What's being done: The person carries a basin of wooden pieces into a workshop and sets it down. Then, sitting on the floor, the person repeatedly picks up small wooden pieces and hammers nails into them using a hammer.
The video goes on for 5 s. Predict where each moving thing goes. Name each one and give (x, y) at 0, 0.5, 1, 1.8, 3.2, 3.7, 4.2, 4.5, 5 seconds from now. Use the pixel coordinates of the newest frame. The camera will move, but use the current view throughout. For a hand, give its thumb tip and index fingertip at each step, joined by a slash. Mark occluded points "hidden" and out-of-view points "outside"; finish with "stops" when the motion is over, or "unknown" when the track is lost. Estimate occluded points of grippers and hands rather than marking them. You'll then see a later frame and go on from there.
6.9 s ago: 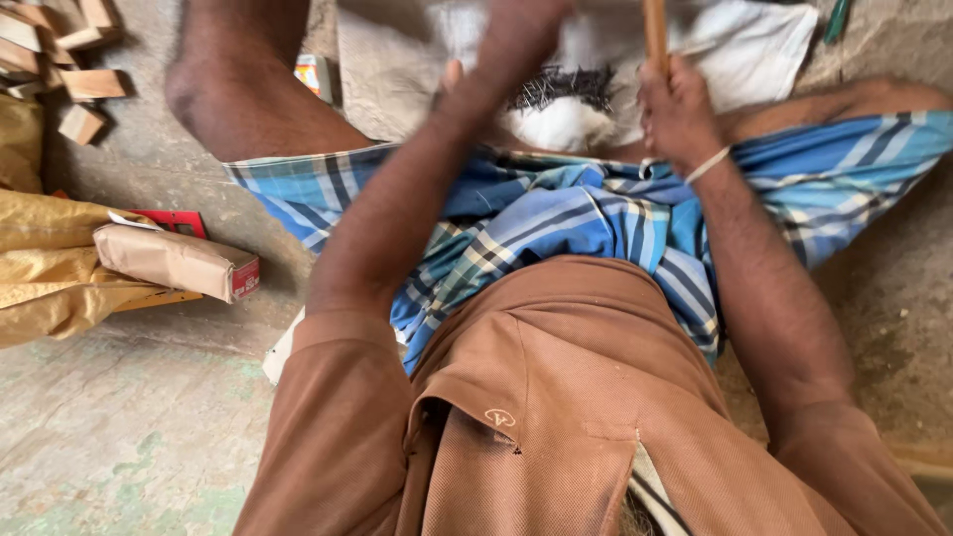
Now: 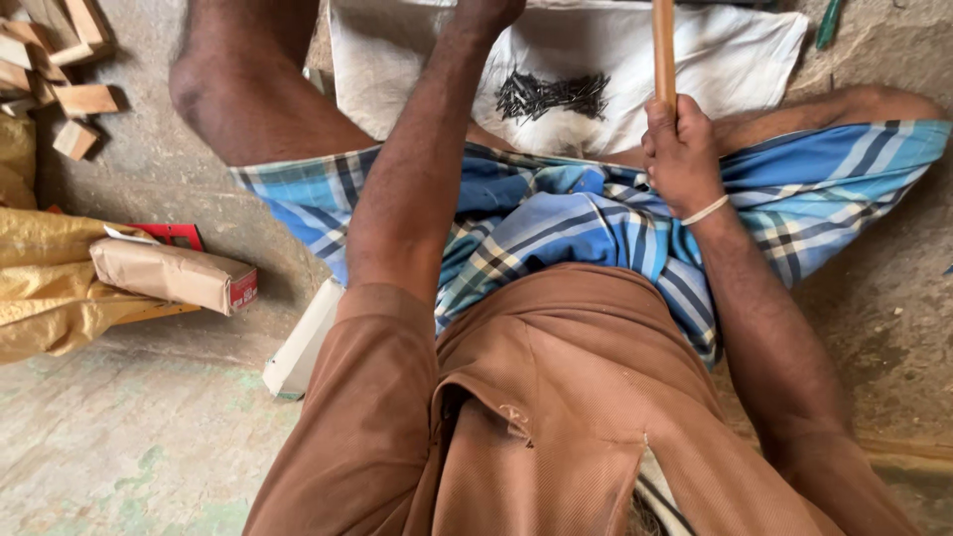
wooden-handled hammer: (664, 45) (685, 30) outside outside (690, 4) outside outside (735, 39) (723, 81)
right hand: (653, 101)/(648, 116) (670, 71)/(686, 59) (660, 75)/(690, 44) (643, 28)/(638, 52) (653, 75)/(661, 94) (699, 64)/(711, 40) (671, 93)/(680, 74) (652, 143)/(654, 147) (760, 7)/outside

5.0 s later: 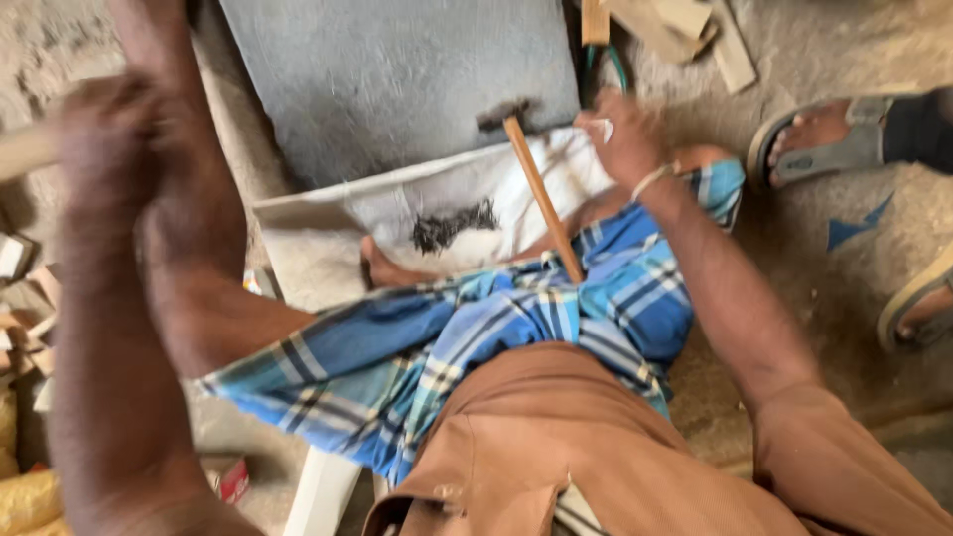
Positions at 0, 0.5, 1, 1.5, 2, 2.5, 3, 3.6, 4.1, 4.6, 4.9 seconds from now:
wooden-handled hammer: (538, 191) (538, 191) (538, 191) (538, 191) (527, 157) (517, 148) (464, 113) (473, 80) (508, 113) (488, 122) (507, 117)
yellow striped wooden piece: hidden outside (431, 98) (360, 93) (360, 93) (352, 102) (349, 103) (352, 95) (364, 92) (350, 98) (350, 98)
left hand: (175, 116)/(171, 80) (396, 187)/(385, 156) (464, 212)/(467, 210) (436, 164)/(444, 157) (395, 84)/(400, 61) (415, 77)/(408, 48) (410, 84)/(397, 50) (407, 92)/(386, 42) (330, 93)/(290, 84) (479, 193)/(475, 187) (449, 157)/(455, 154)
right hand: (578, 118)/(594, 100) outside (474, 115)/(475, 92) (460, 117)/(461, 80) (537, 202)/(530, 193) (529, 194)/(524, 205) (503, 160)/(519, 149) (511, 142)/(527, 134) (520, 166)/(524, 181) (509, 172)/(510, 183) (519, 165)/(524, 179)

